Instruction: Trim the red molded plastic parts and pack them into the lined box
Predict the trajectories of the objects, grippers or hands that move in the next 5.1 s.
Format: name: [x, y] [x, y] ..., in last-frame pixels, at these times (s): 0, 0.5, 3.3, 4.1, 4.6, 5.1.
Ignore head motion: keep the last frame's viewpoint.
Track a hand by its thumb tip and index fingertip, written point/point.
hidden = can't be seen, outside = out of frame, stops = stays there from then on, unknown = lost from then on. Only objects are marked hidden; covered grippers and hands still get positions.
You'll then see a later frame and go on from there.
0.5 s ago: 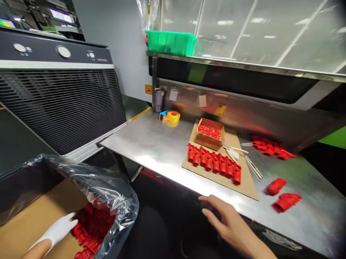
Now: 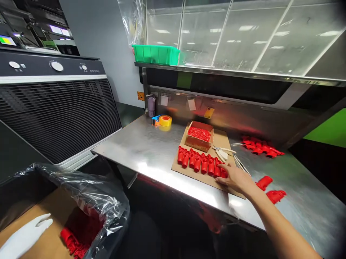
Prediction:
red molded plastic parts: [222, 168] [180, 193] outside outside stops
red molded plastic parts: [208, 165] [208, 165] [208, 165] [208, 165] [210, 168] [141, 209]
right hand: [218, 176]/[218, 165] [184, 207]/[185, 189] unknown

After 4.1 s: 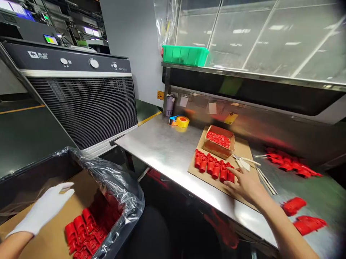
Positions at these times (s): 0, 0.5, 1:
red molded plastic parts: [227, 173] [232, 177] [167, 207]
right hand: [228, 179]/[227, 169] [230, 182]/[231, 181] [166, 230]/[164, 204]

